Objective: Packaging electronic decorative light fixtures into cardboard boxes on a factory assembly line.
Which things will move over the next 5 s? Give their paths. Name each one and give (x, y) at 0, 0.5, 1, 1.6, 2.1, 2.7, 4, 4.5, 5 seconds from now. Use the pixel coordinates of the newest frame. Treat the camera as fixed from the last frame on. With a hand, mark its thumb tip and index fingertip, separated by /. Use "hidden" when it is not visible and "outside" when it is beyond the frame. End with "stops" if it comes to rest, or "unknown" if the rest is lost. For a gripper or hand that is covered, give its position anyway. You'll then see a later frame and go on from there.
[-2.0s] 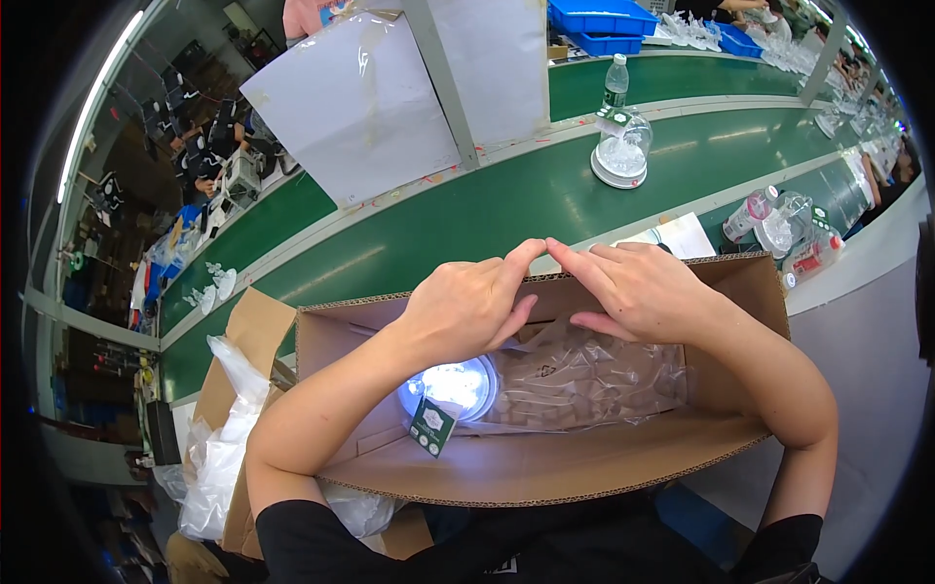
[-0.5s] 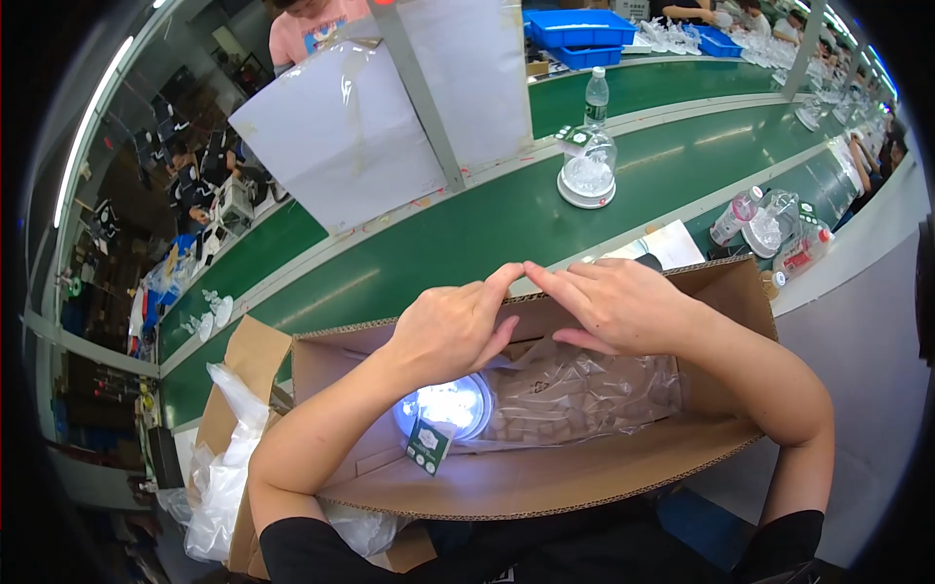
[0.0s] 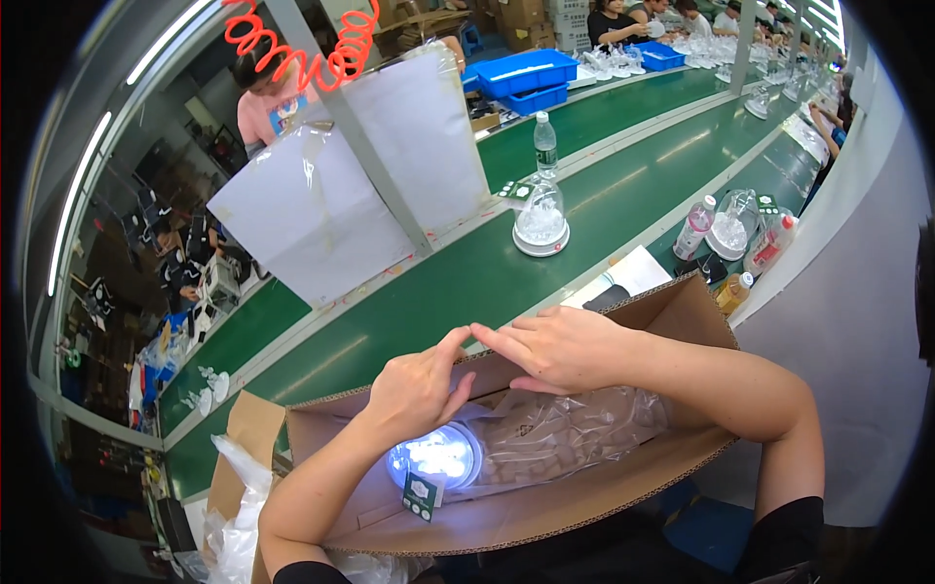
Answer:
clear dome LED lamp with white base and green tag: (541, 219) (541, 219) (541, 219) (541, 219) (520, 231) (509, 242) (378, 343) (406, 415) (506, 429)
left hand: (470, 376)/(465, 326) (469, 377)/(465, 323) (468, 378)/(468, 321) (486, 266)/(485, 243) (486, 209)/(501, 187) (485, 218)/(500, 198) (220, 304)/(220, 286) (234, 387)/(230, 356) (397, 346)/(400, 332)
right hand: (517, 385)/(478, 325) (517, 385)/(480, 334) (526, 365)/(504, 323) (525, 338)/(517, 326) (516, 344)/(510, 330) (514, 345)/(511, 331) (495, 327)/(484, 255) (502, 272)/(498, 249) (492, 308)/(518, 293)

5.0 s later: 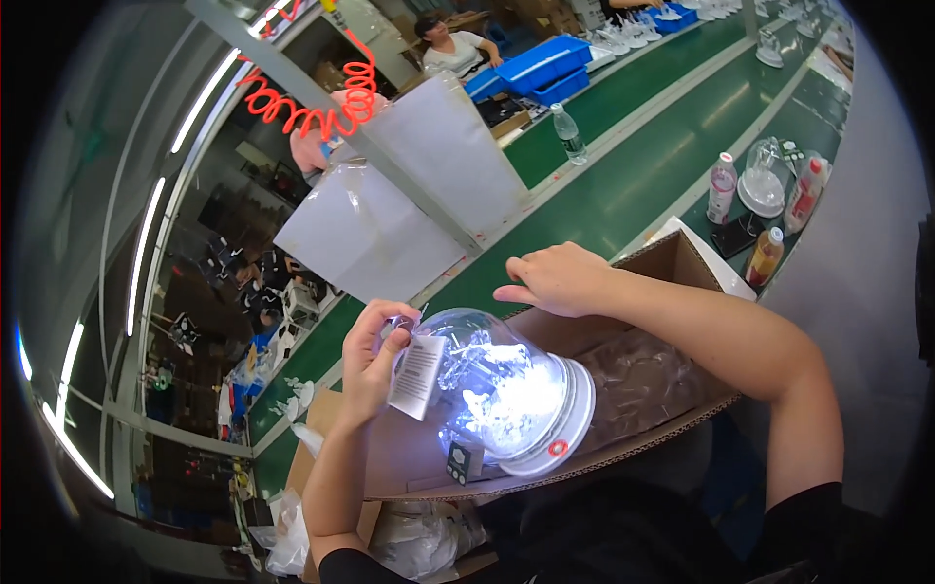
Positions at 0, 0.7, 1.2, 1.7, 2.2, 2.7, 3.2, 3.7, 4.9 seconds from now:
clear dome LED lamp with white base and green tag: (500, 394) (550, 383) (569, 392) (565, 395) (565, 403) stops
left hand: (409, 330)/(415, 321) (504, 375)/(515, 356) (542, 381)/(549, 364) (540, 381)/(545, 367) (547, 420)/(553, 402) (548, 431)/(558, 413) (518, 432)/(531, 403) (490, 448)/(493, 419) (480, 445)/(482, 410)
right hand: (498, 295)/(529, 279) (497, 301)/(525, 283) (501, 301)/(531, 282) (500, 302)/(532, 285) (502, 302)/(533, 286) (502, 304)/(536, 288) (501, 303)/(538, 291) (504, 303)/(541, 292) (513, 307)/(544, 299)

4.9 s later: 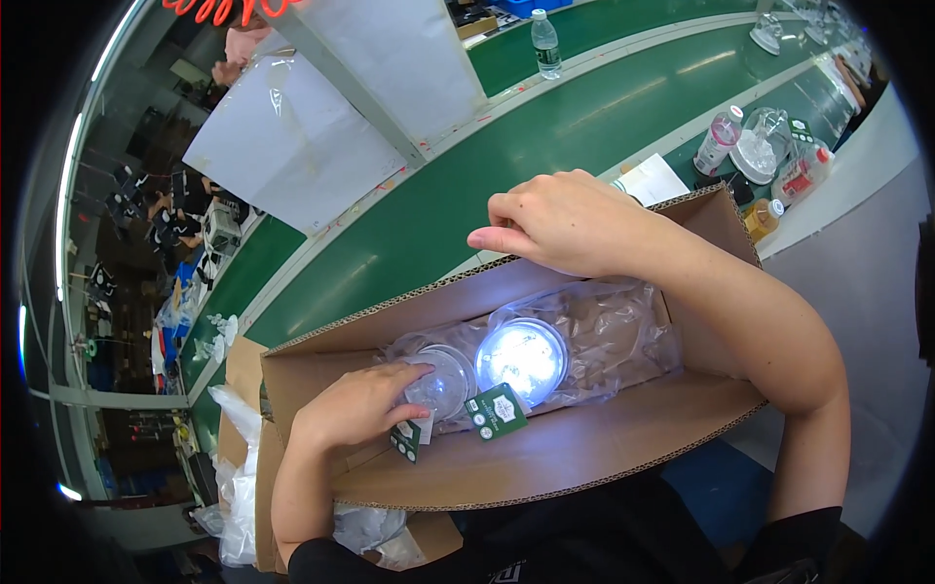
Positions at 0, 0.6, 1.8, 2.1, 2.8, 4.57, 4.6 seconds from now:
left hand: (427, 414)/(427, 366) (442, 429)/(446, 388) (458, 451)/(463, 423) (459, 446)/(459, 418) (461, 447)/(462, 414) (452, 438)/(458, 392) (459, 442)/(466, 395)

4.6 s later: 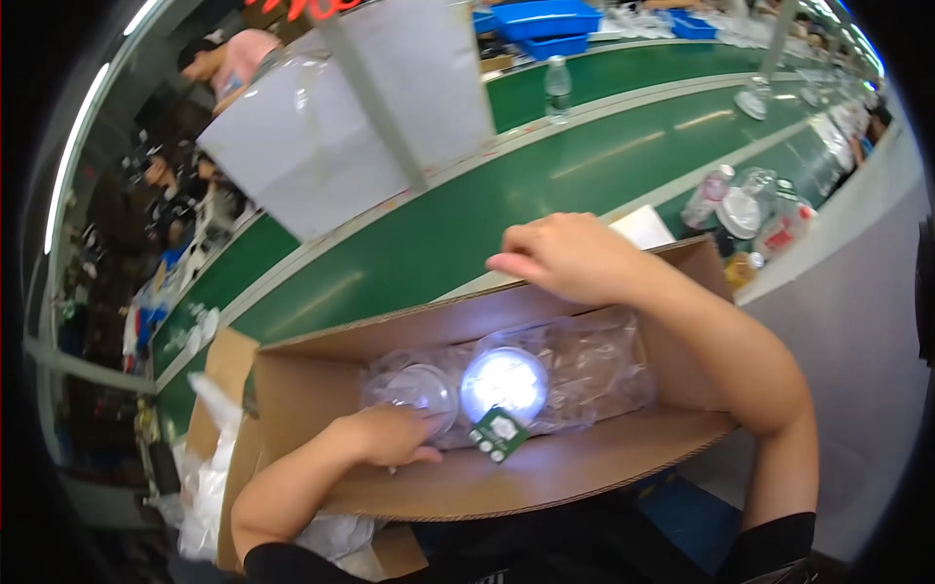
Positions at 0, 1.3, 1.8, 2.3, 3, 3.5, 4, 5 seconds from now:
left hand: (436, 460)/(444, 416) (412, 423)/(419, 389) (390, 407)/(393, 380) (395, 424)/(407, 393) (400, 428)/(410, 393) (418, 435)/(418, 397) stops

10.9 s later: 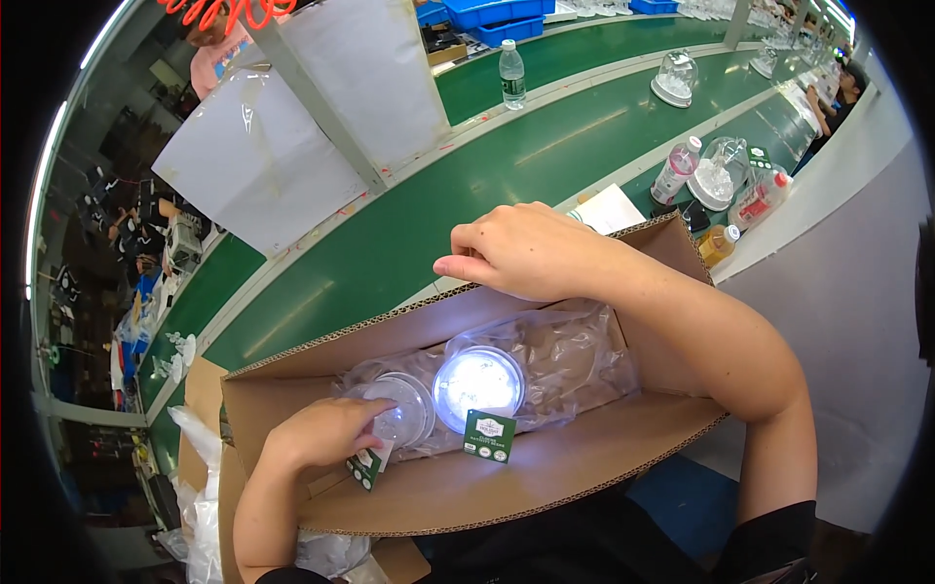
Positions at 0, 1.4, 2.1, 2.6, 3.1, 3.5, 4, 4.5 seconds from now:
left hand: (379, 444)/(390, 407) (371, 400)/(409, 352) (369, 405)/(414, 375) (364, 420)/(408, 408) (366, 418)/(407, 403) (367, 423)/(407, 406) (372, 418)/(403, 401) (372, 414)/(407, 398)

